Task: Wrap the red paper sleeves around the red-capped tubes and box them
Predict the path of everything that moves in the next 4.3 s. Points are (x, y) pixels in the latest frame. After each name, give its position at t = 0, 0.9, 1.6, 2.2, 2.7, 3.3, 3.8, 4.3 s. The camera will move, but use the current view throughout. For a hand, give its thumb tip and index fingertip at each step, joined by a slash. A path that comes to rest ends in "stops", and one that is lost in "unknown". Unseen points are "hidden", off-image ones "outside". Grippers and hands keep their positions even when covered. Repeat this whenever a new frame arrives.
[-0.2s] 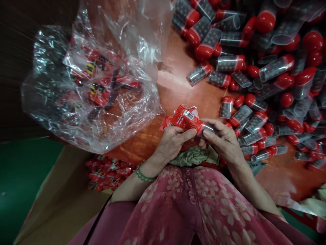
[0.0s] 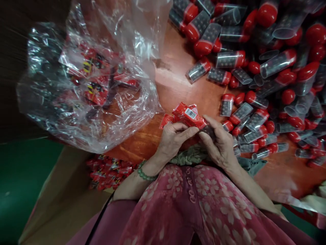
red-capped clear tube: (206, 129) (197, 129) (199, 142) (192, 146) (185, 145) (188, 138) (187, 133) (184, 133)
red printed sleeve: (191, 116) (181, 111) (185, 126) (176, 136) (166, 138) (174, 131) (180, 126) (178, 129)
left hand: (197, 128)/(194, 134) (194, 121)/(198, 121) (202, 146)/(206, 133) (191, 151)/(194, 138) (182, 146)/(188, 134) (181, 137)/(185, 130) (186, 137)/(191, 130) (186, 136)/(189, 132)
right hand: (200, 134)/(200, 119) (194, 135)/(192, 125) (200, 147)/(195, 142) (194, 152)/(190, 144) (185, 152)/(183, 143) (189, 145)/(187, 139) (189, 144)/(187, 137) (186, 143)/(186, 137)

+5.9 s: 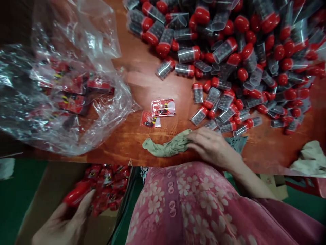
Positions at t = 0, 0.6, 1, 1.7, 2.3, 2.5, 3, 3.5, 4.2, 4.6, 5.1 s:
red-capped clear tube: (210, 127) (207, 127) (215, 124) (213, 122) (201, 106) (185, 105) (185, 100) (179, 123) (181, 126) stops
red printed sleeve: (164, 108) (164, 108) (164, 108) (162, 107) (162, 108) (162, 107) (160, 110) (161, 127) (165, 129) stops
right hand: (188, 147)/(185, 141) (207, 131)/(199, 125) (205, 124)/(204, 123) (201, 125)/(200, 119) (194, 112)/(190, 105) (180, 108)/(175, 103) (178, 106)/(175, 102) (179, 127)/(167, 122) (179, 131)/(169, 129) (178, 131)/(176, 130) (178, 132)/(178, 131)

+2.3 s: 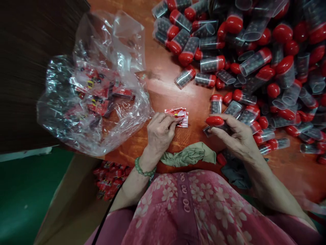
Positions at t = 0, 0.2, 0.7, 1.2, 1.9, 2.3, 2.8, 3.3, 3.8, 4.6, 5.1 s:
red-capped clear tube: (220, 124) (202, 120) (203, 116) (193, 141) (195, 141) (196, 140) (195, 140) (195, 141) (193, 136) (190, 127) (189, 127)
red printed sleeve: (178, 119) (178, 118) (176, 124) (177, 143) (180, 143) (179, 141) (179, 142) (179, 144) (181, 137) (171, 117) (173, 114)
left hand: (179, 120)/(177, 122) (181, 123)/(180, 121) (178, 127)/(176, 126) (182, 146)/(181, 141) (185, 145)/(183, 143) (186, 145)/(184, 140) (189, 146)/(186, 142) (191, 147)/(188, 145) (190, 142)/(186, 142) (169, 133)/(179, 117) (183, 123)/(185, 122)
right hand: (211, 129)/(208, 121) (197, 123)/(192, 117) (195, 122)/(192, 116) (194, 145)/(182, 137) (192, 146)/(183, 142) (191, 146)/(189, 143) (191, 147)/(191, 144) (192, 147)/(190, 142) (190, 146)/(191, 138) (194, 132)/(189, 124) (186, 136)/(187, 124)

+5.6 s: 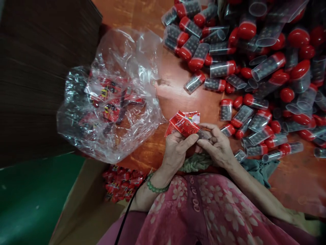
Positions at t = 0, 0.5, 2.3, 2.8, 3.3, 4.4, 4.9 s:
red-capped clear tube: (228, 130) (228, 130) (228, 130) (228, 130) (228, 130) (224, 132) (223, 144)
red printed sleeve: (170, 130) (170, 130) (170, 130) (177, 131) (182, 144) (183, 151) (189, 151)
left hand: (198, 135)/(196, 137) (195, 134)/(196, 146) unknown
right hand: (198, 141)/(198, 127) (195, 140)/(196, 126) (183, 148)/(181, 137) (181, 140)/(178, 140) (187, 150)/(181, 151) (228, 142)/(217, 134) (210, 146)/(207, 140)

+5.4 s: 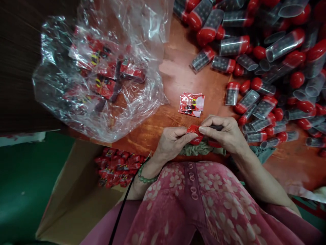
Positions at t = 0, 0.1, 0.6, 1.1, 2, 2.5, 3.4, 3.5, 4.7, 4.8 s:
red-capped clear tube: (216, 133) (215, 133) (214, 132) (215, 132) (215, 137) (226, 130) (212, 134) (212, 135) (208, 131) (208, 128)
red printed sleeve: (194, 134) (193, 133) (195, 134) (195, 132) (195, 135) (195, 135) (191, 137) (191, 137) (187, 130) (187, 125)
left hand: (196, 134)/(195, 141) (196, 135)/(194, 144) (196, 132)/(197, 138) (199, 135)/(195, 133) (197, 141)/(192, 137) (196, 141)/(192, 137) (197, 140)/(192, 138) (197, 140)/(192, 138) (190, 145)/(191, 114) (184, 143)/(186, 109)
right hand: (198, 130)/(201, 135) (198, 129)/(201, 135) (200, 129)/(201, 135) (202, 133)/(196, 127) (211, 148)/(207, 130) (224, 136)/(217, 130) (210, 140)/(202, 136) (210, 140)/(201, 137) (204, 130)/(199, 129) (207, 124)/(199, 124)

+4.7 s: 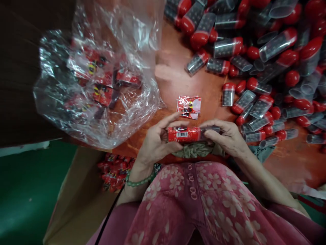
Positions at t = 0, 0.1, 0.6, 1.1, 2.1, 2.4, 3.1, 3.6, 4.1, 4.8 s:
red-capped clear tube: (205, 133) (205, 130) (189, 124) (190, 120) (187, 118) (190, 116) (190, 118) (190, 116) (193, 112) (194, 114)
red printed sleeve: (183, 134) (183, 129) (168, 111) (171, 106) (171, 105) (177, 97) (175, 101) (174, 98) (183, 103) (188, 109)
left hand: (186, 149)/(187, 118) (180, 148)/(182, 113) (184, 120)/(187, 118) (187, 113)/(188, 111) (200, 124)/(200, 119) (183, 111)/(194, 103) (187, 108)/(191, 110) (189, 107)/(189, 106) (196, 111)/(199, 110) (197, 112)/(197, 118)
right hand: (201, 133)/(196, 132) (203, 127)/(196, 127) (196, 129)/(187, 126) (195, 129)/(189, 122) (194, 128)/(185, 127) (196, 121)/(190, 123) (194, 125)/(189, 123) (192, 125)/(188, 119) (196, 119)/(189, 122) (194, 124)/(195, 117)

